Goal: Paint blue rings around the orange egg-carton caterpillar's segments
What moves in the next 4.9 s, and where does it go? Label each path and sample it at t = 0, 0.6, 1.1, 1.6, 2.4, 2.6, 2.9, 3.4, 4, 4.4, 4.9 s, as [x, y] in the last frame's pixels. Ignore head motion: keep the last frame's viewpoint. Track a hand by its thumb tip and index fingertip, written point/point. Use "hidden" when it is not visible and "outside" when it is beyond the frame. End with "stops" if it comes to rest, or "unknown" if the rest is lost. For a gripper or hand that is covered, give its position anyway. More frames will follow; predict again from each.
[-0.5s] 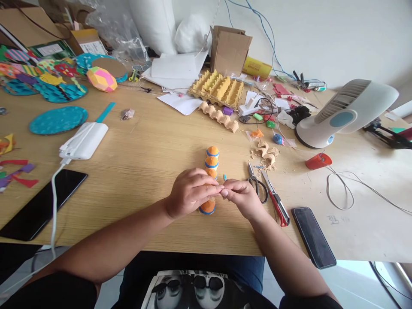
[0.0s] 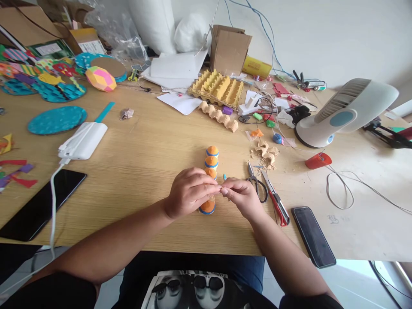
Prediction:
left hand: [218, 191]/[222, 189] [216, 188]/[218, 189] [214, 177]/[214, 175] [217, 184]/[214, 184] [217, 184]/[215, 184] [218, 186]/[217, 185] [219, 190]/[217, 190] [219, 188]/[217, 189] [220, 190]/[222, 190] [219, 188]/[221, 187] [218, 184]/[219, 185]
right hand: [219, 190]/[218, 193] [221, 185]/[222, 190] [226, 180]/[225, 187] [226, 181]/[225, 185] [227, 181]/[225, 183] [224, 186]/[221, 183] [224, 184]/[221, 189] [222, 185]/[218, 182] [223, 192]/[218, 189] [223, 188]/[219, 189] [224, 184]/[220, 186]

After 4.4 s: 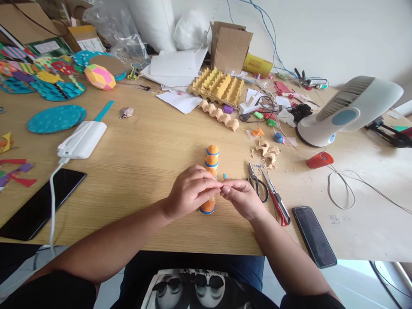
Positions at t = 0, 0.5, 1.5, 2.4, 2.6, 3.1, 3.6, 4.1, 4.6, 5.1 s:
right hand: [223, 188]/[219, 189] [224, 183]/[220, 186] [222, 190]/[220, 186] [221, 187]/[222, 191] [222, 188]/[221, 189] [222, 188]/[222, 190] [228, 179]/[222, 186] [224, 183]/[221, 188] [221, 189]/[221, 189] [222, 188]/[222, 190]

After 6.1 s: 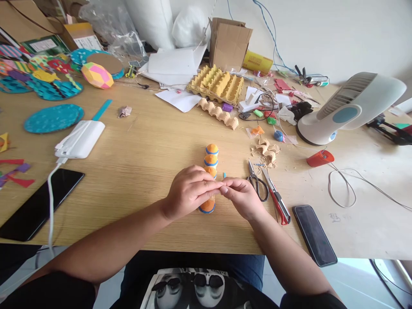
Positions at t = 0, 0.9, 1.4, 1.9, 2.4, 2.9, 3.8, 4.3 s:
left hand: [218, 188]/[224, 184] [216, 185]/[216, 188] [218, 187]/[219, 187] [219, 187]/[221, 188] [219, 187]/[224, 183] [217, 187]/[218, 188] stops
right hand: [220, 188]/[218, 189] [227, 179]/[220, 184] [225, 184]/[218, 182] [223, 188]/[217, 186] [221, 187]/[220, 187] [226, 181]/[218, 188] [223, 185]/[221, 188] [223, 187]/[221, 188]

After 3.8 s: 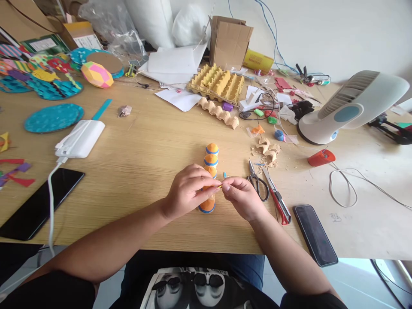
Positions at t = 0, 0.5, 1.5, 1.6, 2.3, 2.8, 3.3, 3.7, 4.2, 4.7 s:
left hand: [218, 187]/[221, 184] [218, 188]/[220, 186] [222, 194]/[223, 185] [221, 190]/[223, 184] [217, 185]/[220, 187] stops

